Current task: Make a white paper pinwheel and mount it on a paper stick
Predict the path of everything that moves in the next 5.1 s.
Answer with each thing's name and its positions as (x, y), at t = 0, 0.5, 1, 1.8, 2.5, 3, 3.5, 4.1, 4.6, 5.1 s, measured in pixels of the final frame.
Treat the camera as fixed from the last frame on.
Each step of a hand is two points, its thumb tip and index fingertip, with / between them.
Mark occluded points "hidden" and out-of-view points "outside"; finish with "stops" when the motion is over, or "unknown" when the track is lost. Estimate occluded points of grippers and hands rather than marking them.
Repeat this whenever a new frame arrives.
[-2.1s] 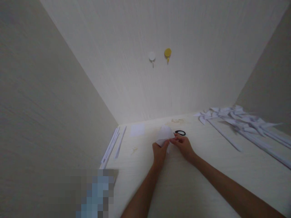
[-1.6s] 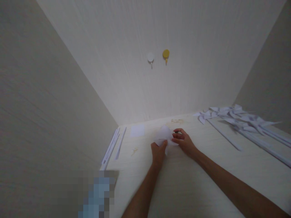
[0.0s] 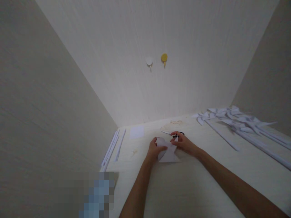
white paper pinwheel head: (167, 150) (159, 140) (163, 139) (166, 138) (167, 139) (168, 139) (170, 139) (174, 147) (175, 150) (162, 138)
left hand: (167, 148)/(162, 139) (157, 138)/(154, 137) (162, 138)/(159, 135) (166, 139)/(162, 136) (167, 140)/(162, 136) (168, 140)/(162, 136) (169, 140)/(163, 137) (174, 148)/(169, 137) (175, 149)/(172, 138) (161, 138)/(154, 132)
right hand: (173, 142)/(172, 136) (171, 146)/(169, 140) (167, 145)/(168, 144) (169, 141)/(172, 144) (170, 140)/(174, 145) (171, 140)/(175, 143) (172, 139)/(177, 136) (175, 147)/(175, 132) (175, 149)/(173, 133) (173, 144)/(174, 140)

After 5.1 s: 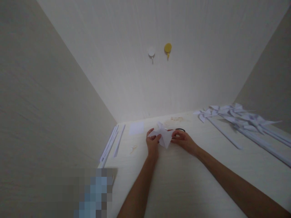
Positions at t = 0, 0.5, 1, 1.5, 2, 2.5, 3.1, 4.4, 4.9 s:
white paper pinwheel head: (162, 135) (165, 134) (165, 133) (166, 133) (167, 133) (167, 133) (167, 136) (170, 138) (171, 137)
left hand: (161, 135)/(153, 129) (164, 136)/(158, 130) (166, 137)/(160, 131) (168, 137)/(162, 131) (169, 138)/(163, 131) (169, 138)/(163, 131) (168, 138)/(162, 131) (171, 141)/(167, 132) (172, 140)/(171, 138)
right hand: (173, 141)/(174, 137) (168, 144)/(169, 143) (172, 135)/(171, 141) (169, 138)/(168, 140) (170, 137)/(168, 140) (170, 137)/(170, 140) (174, 132)/(172, 136) (171, 140)/(168, 134) (172, 138)/(170, 132)

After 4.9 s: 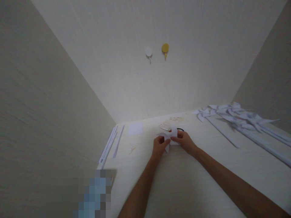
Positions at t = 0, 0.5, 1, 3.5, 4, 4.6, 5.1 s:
white paper pinwheel head: (170, 137) (170, 137) (170, 137) (175, 146) (175, 145) (158, 134) (165, 133)
wooden toothpick: hidden hidden hidden (129, 154) (130, 153) (152, 146) (172, 138)
left hand: (171, 140)/(170, 139) (170, 139)/(171, 141) (170, 139)/(171, 142) (173, 147)/(174, 144) (172, 147)/(173, 143) (157, 133)/(156, 133) (164, 137)/(162, 143)
right hand: (171, 138)/(169, 132) (170, 138)/(169, 132) (170, 138)/(169, 132) (131, 151)/(130, 153) (132, 146)/(132, 150) (169, 133)/(166, 131) (174, 140)/(173, 139)

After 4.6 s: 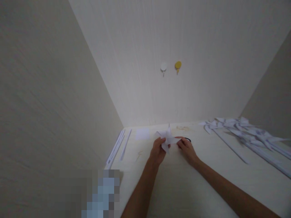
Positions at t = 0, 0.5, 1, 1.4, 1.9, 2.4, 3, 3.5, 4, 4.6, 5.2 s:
white paper pinwheel head: (168, 140) (173, 140) (174, 141) stops
wooden toothpick: (160, 151) (181, 146) (179, 146) (179, 145) stops
left hand: (167, 139)/(166, 138) (172, 143)/(170, 150) (173, 143)/(172, 149) (174, 144)/(173, 149) (174, 144)/(175, 147) (174, 144)/(176, 146) (174, 144)/(175, 148) (175, 144)/(177, 147) (175, 144)/(176, 149) (175, 144)/(175, 149) (175, 144)/(177, 145)
right hand: (177, 140)/(175, 139) (182, 147)/(181, 146) (180, 145)/(179, 146) (180, 145)/(180, 146) (179, 146)/(181, 151) (178, 147)/(179, 150) (178, 147)/(180, 152) (178, 146)/(181, 152) (178, 146)/(180, 149) stops

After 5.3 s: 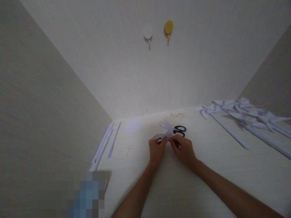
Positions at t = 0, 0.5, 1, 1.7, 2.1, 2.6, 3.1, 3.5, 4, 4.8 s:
left hand: (167, 137)/(169, 138) (166, 138)/(168, 139) (167, 139)/(169, 139) (167, 139)/(169, 140) (167, 138)/(168, 141) (165, 137)/(167, 143) (166, 137)/(166, 143) (165, 136)/(164, 145) (167, 138)/(169, 143) (166, 138)/(168, 141)

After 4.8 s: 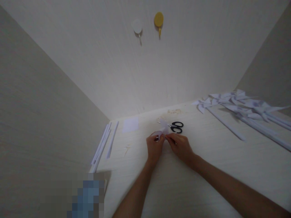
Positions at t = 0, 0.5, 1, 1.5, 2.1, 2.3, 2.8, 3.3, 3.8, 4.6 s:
right hand: (168, 138)/(166, 140) (169, 137)/(166, 141) (168, 138)/(166, 141) (170, 135)/(167, 138) (170, 135)/(167, 136) (170, 134)/(167, 137) (170, 135)/(167, 136) (169, 136)/(167, 138) (169, 136)/(168, 137) (169, 133)/(170, 136)

